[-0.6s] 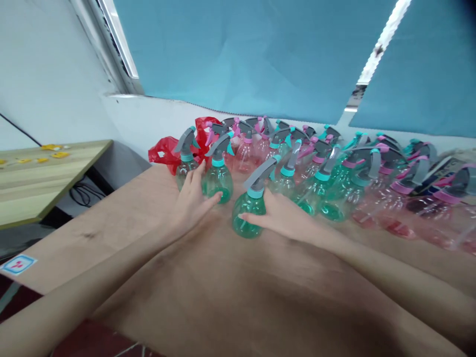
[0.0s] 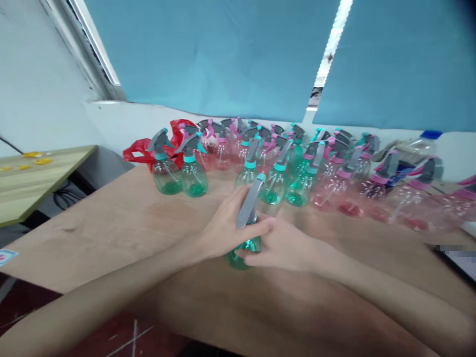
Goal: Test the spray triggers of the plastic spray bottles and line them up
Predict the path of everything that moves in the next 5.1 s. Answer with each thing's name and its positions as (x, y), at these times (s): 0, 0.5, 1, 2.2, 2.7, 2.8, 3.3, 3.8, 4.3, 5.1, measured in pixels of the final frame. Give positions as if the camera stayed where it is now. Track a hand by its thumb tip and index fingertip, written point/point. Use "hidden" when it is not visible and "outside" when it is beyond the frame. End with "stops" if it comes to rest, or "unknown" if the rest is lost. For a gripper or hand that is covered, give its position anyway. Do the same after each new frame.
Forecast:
green spray bottle with grey trigger head: (244, 234) (296, 223) (295, 215) stops
left hand: (270, 220)/(265, 189) (307, 210)/(314, 187) (308, 204)/(315, 183) (306, 204)/(312, 199) (306, 204)/(315, 191) (305, 203)/(314, 190) (305, 203)/(314, 186) (303, 204)/(312, 184) stops
right hand: (243, 252)/(237, 234) (308, 254)/(300, 227) (298, 244)/(290, 222) (300, 241)/(291, 223) stops

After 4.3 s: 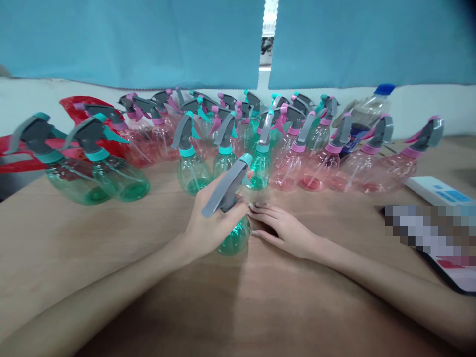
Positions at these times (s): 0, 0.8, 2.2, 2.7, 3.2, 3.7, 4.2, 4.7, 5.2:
left hand: (243, 200)/(250, 172) (243, 201)/(251, 171) (241, 203)/(249, 189) (246, 203)/(248, 169) (247, 201)/(249, 173) (245, 203)/(248, 176) (244, 203)/(249, 176) (245, 203)/(249, 177) (244, 203)/(246, 183)

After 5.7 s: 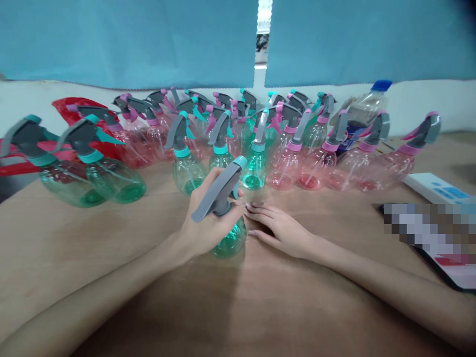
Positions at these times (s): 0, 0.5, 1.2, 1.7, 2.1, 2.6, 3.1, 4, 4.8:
left hand: (238, 202)/(239, 189) (237, 203)/(245, 176) (240, 203)/(247, 172) (240, 202)/(248, 172) (238, 202)/(248, 179) (238, 202)/(244, 193) (239, 202)/(249, 177) (240, 201)/(246, 173) (239, 202)/(244, 178)

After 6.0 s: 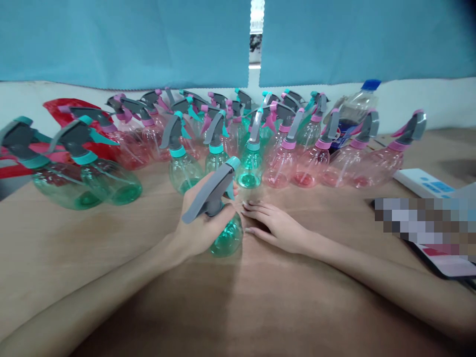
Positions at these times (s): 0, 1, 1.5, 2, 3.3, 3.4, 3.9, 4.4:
green spray bottle with grey trigger head: (219, 218) (224, 217) (226, 223) (140, 220) (147, 174) (145, 174) (144, 168) (144, 168)
pale green spray bottle with grey trigger head: (183, 164) (183, 164) (183, 164) (183, 164) (183, 174) (184, 175) (181, 185) (214, 228)
left hand: (234, 201)/(237, 193) (243, 197)/(238, 173) (241, 220)/(233, 197) (151, 218)/(145, 200) (156, 172)/(141, 162) (155, 171)/(136, 156) (145, 199)/(137, 175) (234, 200)/(224, 169)
right hand: (248, 232)/(239, 215) (248, 232)/(241, 216) (252, 224)/(252, 221) (193, 188)/(195, 175) (164, 176)/(185, 163) (166, 178)/(186, 165) (167, 193)/(182, 173) (200, 246)/(213, 215)

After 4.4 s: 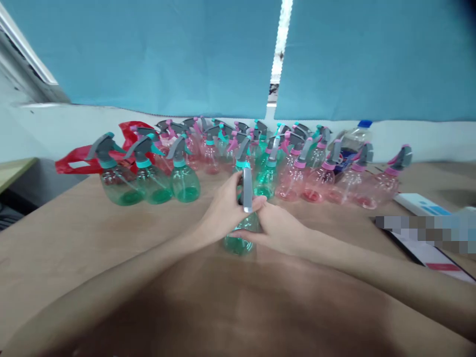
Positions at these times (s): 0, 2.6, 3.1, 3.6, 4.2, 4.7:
pale green spray bottle with grey trigger head: (242, 221) (246, 209) stops
left hand: (262, 198)/(254, 176) (256, 194)/(264, 181) (256, 194)/(264, 181) unknown
right hand: (232, 234)/(240, 213) (271, 238)/(264, 219) stops

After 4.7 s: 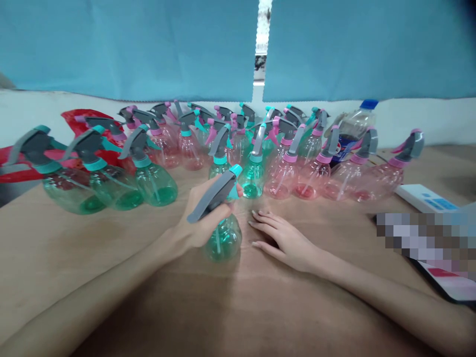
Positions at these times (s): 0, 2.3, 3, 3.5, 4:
left hand: (230, 205)/(237, 197) (234, 201)/(243, 185) (229, 201)/(236, 198) (229, 202)/(235, 200) (232, 202)/(243, 184)

